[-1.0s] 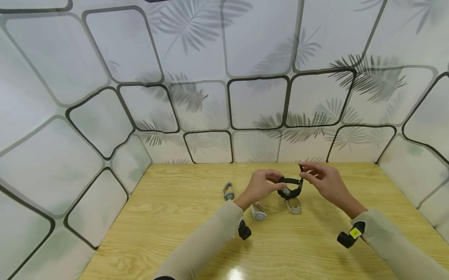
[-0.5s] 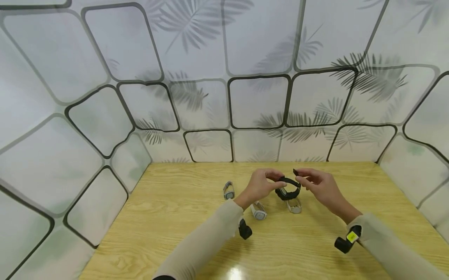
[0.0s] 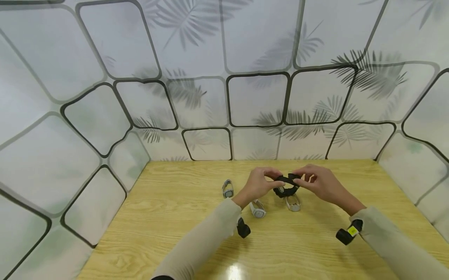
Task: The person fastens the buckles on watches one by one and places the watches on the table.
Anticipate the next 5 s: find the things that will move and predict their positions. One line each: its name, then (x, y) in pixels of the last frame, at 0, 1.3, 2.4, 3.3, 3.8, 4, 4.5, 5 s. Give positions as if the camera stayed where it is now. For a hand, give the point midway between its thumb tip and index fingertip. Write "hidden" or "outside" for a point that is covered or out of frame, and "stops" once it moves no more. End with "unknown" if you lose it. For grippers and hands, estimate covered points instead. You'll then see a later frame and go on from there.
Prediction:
black watch: (286, 186) (285, 186) (287, 184) (292, 181) (293, 180) (292, 179) stops

